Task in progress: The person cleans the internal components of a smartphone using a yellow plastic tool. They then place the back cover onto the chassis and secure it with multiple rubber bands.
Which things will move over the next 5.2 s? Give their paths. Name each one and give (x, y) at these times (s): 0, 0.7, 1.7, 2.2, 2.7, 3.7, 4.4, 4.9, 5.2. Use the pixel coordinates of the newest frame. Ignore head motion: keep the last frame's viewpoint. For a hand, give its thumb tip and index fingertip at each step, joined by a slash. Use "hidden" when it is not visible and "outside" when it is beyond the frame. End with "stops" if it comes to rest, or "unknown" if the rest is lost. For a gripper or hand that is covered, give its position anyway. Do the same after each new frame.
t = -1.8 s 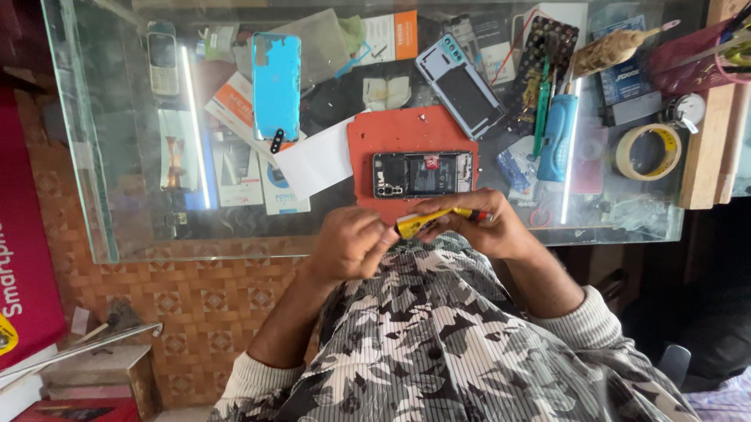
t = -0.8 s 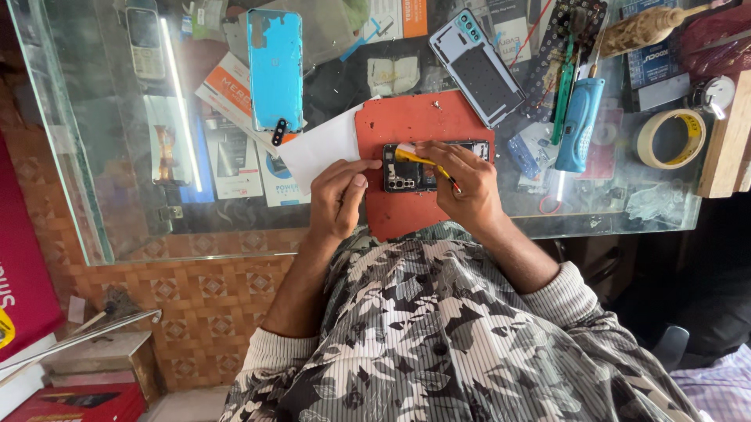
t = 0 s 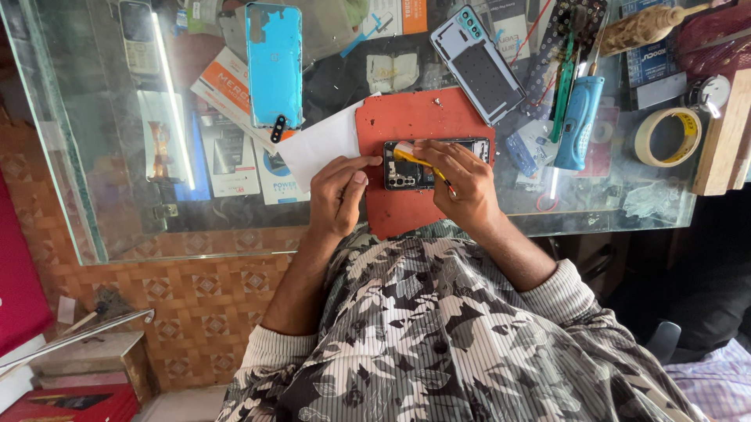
yellow glue tube: (422, 163) (421, 171) (424, 202) (435, 203) (450, 203) (484, 206) (523, 201) (523, 164) (522, 166)
right hand: (441, 172)/(419, 149) (440, 180)/(415, 155) (444, 209)/(417, 186) (454, 211)/(433, 189) (464, 208)/(450, 188) (495, 214)/(484, 192) (532, 209)/(527, 187) (532, 173)/(527, 149) (531, 176)/(526, 152)

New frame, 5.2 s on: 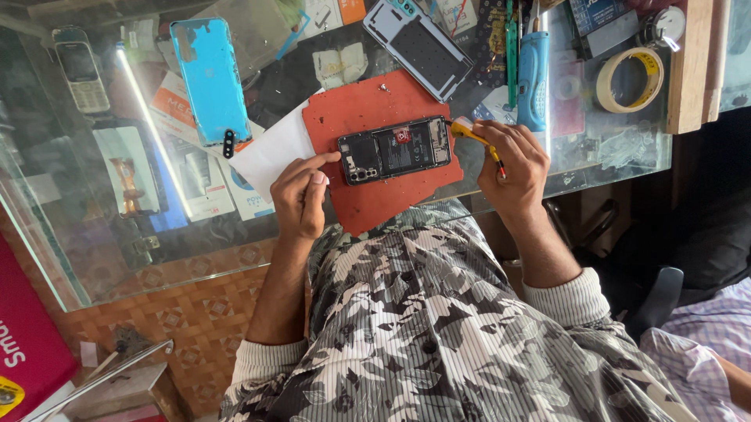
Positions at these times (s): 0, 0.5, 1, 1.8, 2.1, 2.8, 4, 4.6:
yellow glue tube: (480, 141) (483, 156) (487, 174) (406, 138) (377, 131) (382, 128) (424, 118) (451, 111)
right hand: (492, 149)/(479, 125) (497, 165)/(484, 140) (499, 183)/(485, 158) (420, 139)/(402, 122) (394, 137)/(370, 120) (400, 133)/(376, 115) (440, 120)/(417, 105) (465, 114)/(445, 97)

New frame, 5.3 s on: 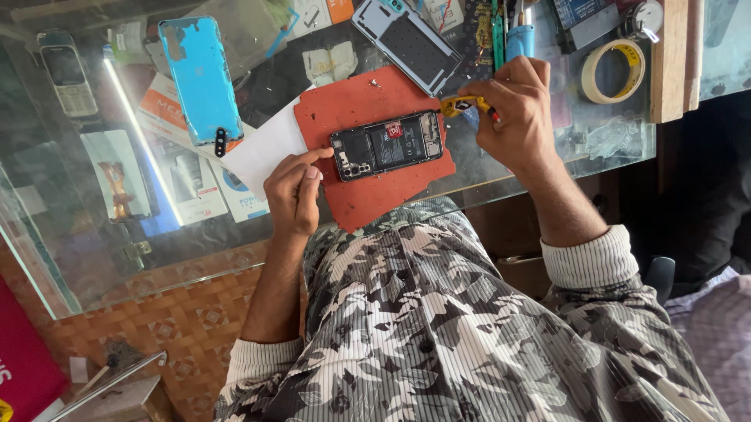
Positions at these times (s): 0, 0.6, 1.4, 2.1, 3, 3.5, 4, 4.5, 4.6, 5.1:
yellow glue tube: (471, 103) (423, 144) (359, 194) (369, 214) (369, 214) (383, 202) (402, 188) (427, 156) (453, 154) outside
small white tube cap: hidden (364, 166) (434, 155) (422, 199) (416, 200) (423, 186) (430, 174) (436, 162) (466, 167) hidden
left hand: (313, 168)/(314, 190) (340, 169)/(375, 165) (388, 190)/(366, 160) (395, 194)/(367, 197) (397, 186)/(369, 199) (406, 171)/(378, 190) (415, 185)/(398, 176) (426, 181)/(430, 122) (433, 188)/(439, 89) (288, 163)/(243, 128)
right hand: (484, 108)/(466, 90) (432, 163)/(434, 129) (435, 160)/(436, 143) (425, 205)/(422, 191) (414, 204)/(413, 191) (397, 200)/(414, 196) (416, 186)/(436, 186) (418, 180)/(434, 149) (435, 173)/(442, 130) outside

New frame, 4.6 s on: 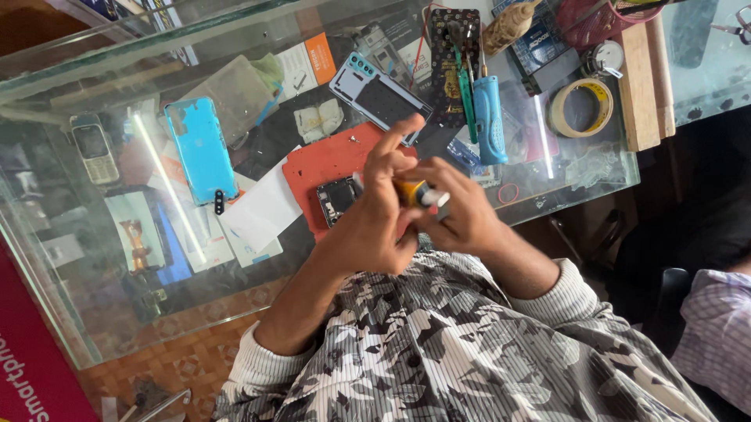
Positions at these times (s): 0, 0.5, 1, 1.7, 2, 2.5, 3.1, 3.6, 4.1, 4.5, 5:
yellow glue tube: (411, 191) outside outside outside outside hidden hidden hidden hidden hidden hidden
blue phone back cover with grey and black inside: (381, 97) (381, 97) (381, 97) (401, 71) (388, 102) (363, 191) stops
left hand: (411, 220)/(400, 136) (284, 208)/(242, 181) (292, 213)/(259, 188) (343, 240)/(288, 180) (340, 239)/(287, 179) (335, 234)/(296, 184) (333, 231)/(304, 183) (332, 229)/(300, 185) (333, 228)/(309, 187) (345, 226)/(332, 196) (343, 226)/(333, 196)
right hand: (413, 206)/(415, 167) outside/(696, 1) (621, 29)/(648, 20) (406, 105)/(410, 81) (425, 139)/(397, 106) (388, 214)/(357, 192) (388, 212)/(358, 192) (389, 212)/(358, 194) (384, 214)/(356, 195) (382, 215)/(355, 196) (378, 211)/(355, 196)

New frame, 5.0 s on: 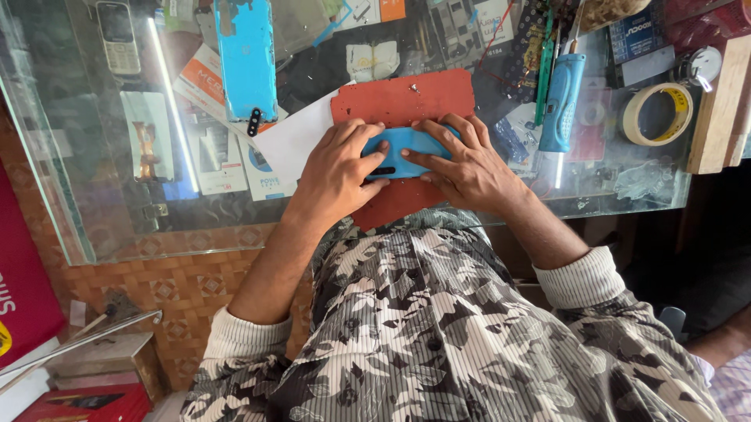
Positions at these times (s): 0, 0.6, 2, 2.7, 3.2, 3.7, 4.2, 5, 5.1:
smartphone chassis: (413, 154) (413, 154) (440, 147) (442, 170) (451, 192) (436, 176) (442, 180) (429, 186) (433, 187)
blue phone back cover with grey and black inside: (413, 152) (418, 152) (442, 143) (446, 166) (455, 190) (439, 172) (446, 176) (433, 181) (438, 182)
left hand: (383, 184)/(383, 149) (388, 185)/(389, 139) (402, 149)/(414, 135) (428, 173)/(446, 144) (448, 199)/(460, 160) (425, 170)/(435, 151) (420, 181)/(445, 150) (403, 209)/(410, 182) (404, 210)/(420, 188)
right hand: (423, 179)/(405, 156) (426, 195)/(408, 154) (461, 156)/(470, 143) (460, 177)/(482, 138) (477, 193)/(491, 177) (441, 191)/(451, 179) (451, 185)/(458, 161) (483, 167)/(483, 166) (479, 172)/(483, 170)

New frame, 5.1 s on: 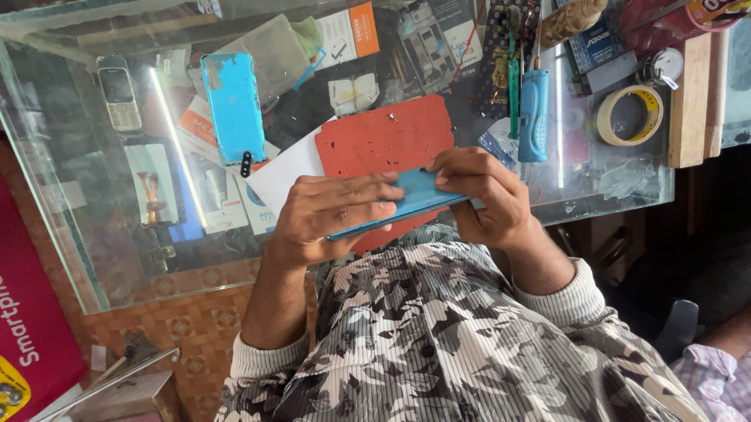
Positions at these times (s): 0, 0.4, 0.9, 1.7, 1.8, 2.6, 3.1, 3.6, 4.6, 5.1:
smartphone chassis: (401, 204) (403, 209) (413, 200) (437, 228) (436, 230) (389, 144) (403, 134) (409, 138) (404, 129) (394, 132)
blue phone back cover with grey and black inside: (401, 199) (406, 205) (413, 197) (437, 225) (436, 228) hidden hidden hidden hidden hidden
left hand: (379, 228)/(387, 207) (388, 230)/(392, 213) (402, 206)/(412, 171) (408, 233)/(423, 189) (411, 243)/(425, 191) (404, 145)/(411, 140) (416, 132)/(420, 127) (420, 132)/(424, 126) (415, 123)/(421, 117) (402, 128)/(411, 123)
right hand: (446, 184)/(444, 182) (429, 214)/(437, 203) (429, 204)/(421, 203) (475, 224)/(495, 171) (473, 227)/(503, 177) (612, 163)/(592, 176) (548, 199)/(559, 175) (555, 69)/(568, 55) (536, 140)/(539, 136) (508, 200)/(513, 185)

